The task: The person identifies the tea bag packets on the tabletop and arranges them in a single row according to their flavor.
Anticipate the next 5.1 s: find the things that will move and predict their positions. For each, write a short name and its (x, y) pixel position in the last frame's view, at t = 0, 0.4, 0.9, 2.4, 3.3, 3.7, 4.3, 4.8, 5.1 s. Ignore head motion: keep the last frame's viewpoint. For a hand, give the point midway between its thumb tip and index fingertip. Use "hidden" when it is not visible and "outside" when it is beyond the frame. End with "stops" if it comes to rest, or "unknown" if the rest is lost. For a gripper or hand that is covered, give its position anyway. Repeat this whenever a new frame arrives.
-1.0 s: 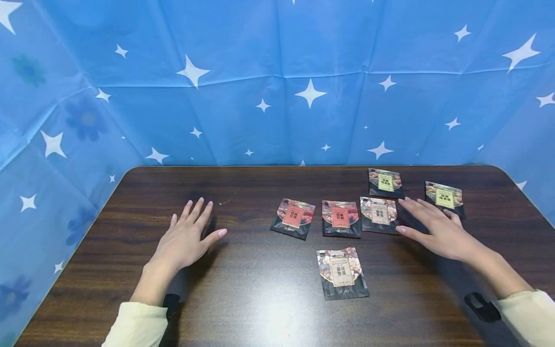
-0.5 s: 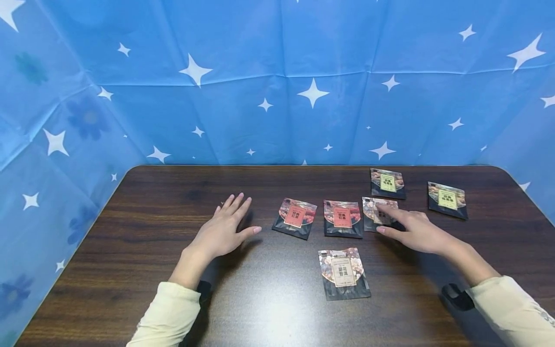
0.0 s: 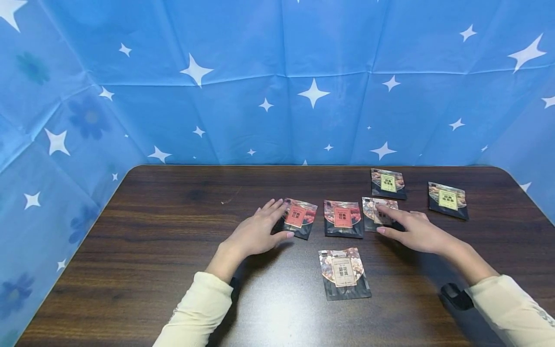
red tea packet: (296, 218) (296, 218) (297, 219) (268, 219) (246, 220) (226, 222) (202, 224) stops
left hand: (283, 216) (296, 217) (295, 214) (268, 216) (249, 217) (230, 218) (208, 220) (204, 217) (203, 219)

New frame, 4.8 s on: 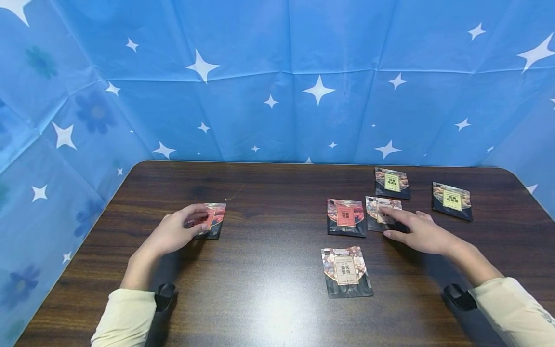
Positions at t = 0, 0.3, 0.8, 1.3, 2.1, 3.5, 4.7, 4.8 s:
red tea packet: (346, 218) (346, 218) (346, 218) (346, 218) (345, 218) (291, 217) (251, 221) (251, 221)
right hand: (368, 216) (367, 216) (367, 217) (366, 212) (341, 214) (285, 216) (248, 223) (247, 223)

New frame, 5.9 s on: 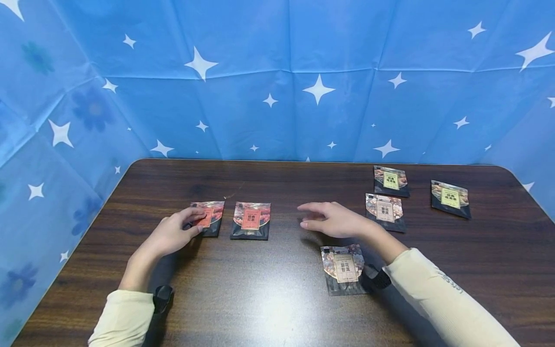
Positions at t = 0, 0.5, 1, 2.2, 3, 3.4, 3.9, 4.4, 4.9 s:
beige tea packet: (346, 270) (346, 270) (346, 270) (341, 257) (323, 230) (313, 225) (304, 224) (300, 223) (299, 223)
right hand: (292, 212) (320, 220) (335, 239) (332, 248) (315, 223) (305, 218) (296, 217) (292, 217) (296, 213)

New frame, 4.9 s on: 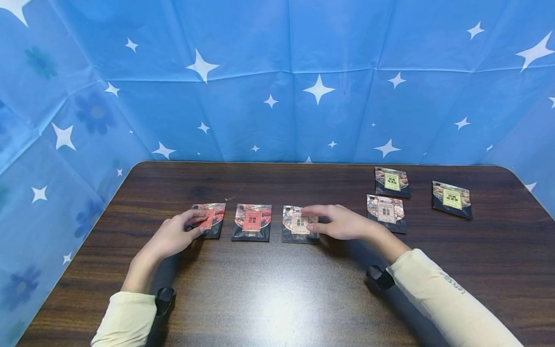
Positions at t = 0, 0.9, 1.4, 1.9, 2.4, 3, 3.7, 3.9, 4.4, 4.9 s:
beige tea packet: (386, 214) (386, 214) (385, 213) (383, 216) (363, 224) (347, 228) stops
right hand: (297, 214) (360, 200) (367, 205) (365, 210) (347, 218) (333, 223) (345, 214) (360, 206) (378, 195) (380, 198)

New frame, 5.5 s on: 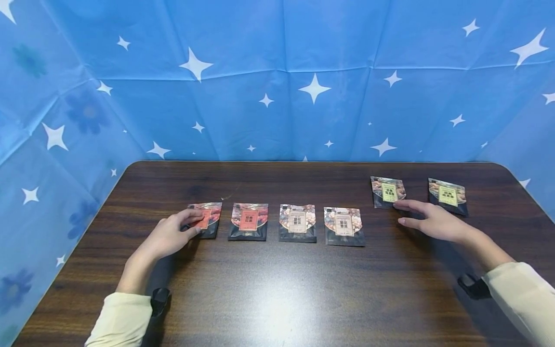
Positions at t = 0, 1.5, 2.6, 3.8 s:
green tea packet: (389, 193) (391, 228) stops
right hand: (381, 207) (386, 245) (429, 209) (429, 218)

